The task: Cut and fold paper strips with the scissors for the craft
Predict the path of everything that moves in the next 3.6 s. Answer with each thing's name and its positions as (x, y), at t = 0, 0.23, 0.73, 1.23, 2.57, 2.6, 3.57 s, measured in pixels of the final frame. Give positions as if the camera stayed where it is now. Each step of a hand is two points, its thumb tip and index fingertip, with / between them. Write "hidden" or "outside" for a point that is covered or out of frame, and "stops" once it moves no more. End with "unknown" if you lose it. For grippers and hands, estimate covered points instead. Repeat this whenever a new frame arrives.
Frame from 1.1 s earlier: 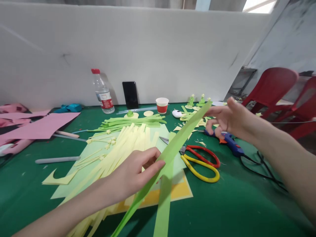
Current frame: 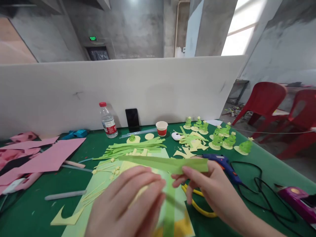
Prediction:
wide green paper strip: (165, 165) (151, 181) (174, 178) (122, 183) (168, 179) (169, 179) (178, 182)
left hand: (156, 192)/(163, 188) (171, 187)/(177, 178) (168, 183)/(170, 183) (164, 184)/(172, 189) (161, 183)/(164, 193) (161, 183)/(164, 195) (165, 184)/(167, 198)
right hand: (179, 172)/(177, 181) (169, 188)/(170, 203) (178, 174)/(184, 176) (177, 183)/(174, 189) (195, 161)/(192, 160) (192, 163)/(187, 159) unknown

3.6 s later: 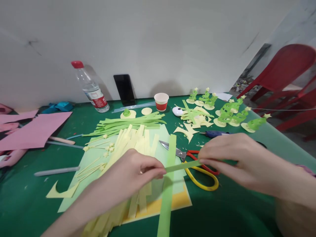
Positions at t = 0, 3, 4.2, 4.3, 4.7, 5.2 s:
wide green paper strip: (180, 167) (222, 161) (223, 157) (217, 159) (197, 163) (172, 152)
left hand: (164, 168)/(165, 182) (145, 150)/(149, 156) (144, 134)/(147, 135) (161, 149)/(165, 147) (170, 168)/(171, 175) (144, 157)/(146, 168)

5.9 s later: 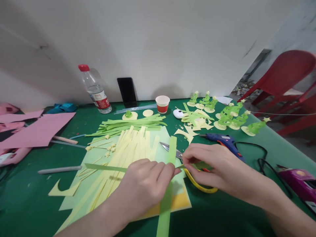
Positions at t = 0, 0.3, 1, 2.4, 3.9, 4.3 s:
wide green paper strip: (121, 170) (165, 159) (176, 181) (156, 160) (176, 150) (175, 150)
left hand: (177, 171)/(168, 178) (166, 163)/(160, 163) (179, 185)/(173, 196) (145, 158)/(143, 176) (141, 139)/(143, 141) (156, 146)/(160, 136)
right hand: (189, 166)/(190, 174) (211, 141)/(214, 148) (185, 174)/(186, 186) (223, 141)/(228, 150) unknown

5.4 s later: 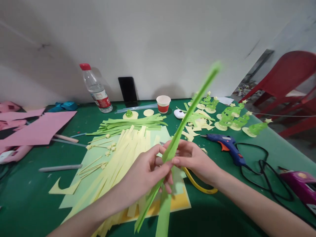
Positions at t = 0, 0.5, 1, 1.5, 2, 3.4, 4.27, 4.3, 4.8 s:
wide green paper strip: (172, 150) (176, 162) (165, 141) (180, 160) (175, 162) (209, 157) (233, 171) (233, 170) (233, 157)
left hand: (177, 161)/(172, 164) (177, 171)/(159, 182) (144, 141)/(152, 130) (170, 164)/(178, 164) (161, 165)/(170, 169) unknown
right hand: (169, 162)/(163, 149) (195, 124)/(208, 136) (196, 135)/(196, 148) (186, 164)/(189, 163) (209, 154)/(208, 166) (198, 153)/(201, 164) (180, 165)/(179, 173) (182, 164)/(180, 172) (215, 152)/(217, 161)

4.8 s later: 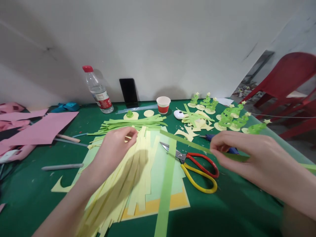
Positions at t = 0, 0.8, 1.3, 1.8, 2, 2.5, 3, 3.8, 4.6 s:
wide green paper strip: (230, 156) (194, 171) (190, 173) (164, 147) (162, 138) (170, 131) (175, 155) (178, 160) (209, 180)
left hand: (138, 135)/(141, 138) (168, 167)/(168, 177) (170, 173)/(170, 182) (130, 142)/(128, 155) (112, 131)/(111, 145) (162, 143)/(160, 159) (174, 160)/(161, 175) (174, 167)/(160, 180) (188, 201)/(178, 208)
right hand: (212, 151)/(215, 160) (179, 164)/(177, 171) (181, 170)/(181, 177) (211, 152)/(215, 160) (233, 141)/(237, 153) (178, 139)/(167, 138) (173, 148)/(174, 159) (182, 138)/(192, 152) (227, 93)/(214, 110)

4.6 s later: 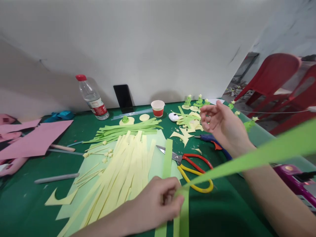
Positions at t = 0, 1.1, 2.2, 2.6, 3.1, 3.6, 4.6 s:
wide green paper strip: (202, 179) (181, 152) (173, 192) (171, 193) (181, 198) (177, 194) (172, 189)
left hand: (183, 201)/(174, 209) outside (154, 161)/(153, 184) (157, 162)/(155, 180) (162, 171)/(162, 192) (166, 174)/(166, 191) (160, 163)/(161, 181)
right hand: (212, 96)/(202, 112) (167, 119)/(171, 125) (154, 157)/(167, 171) (157, 161)/(177, 172) (159, 167)/(179, 178) (160, 155)/(181, 166) (157, 152)/(169, 173)

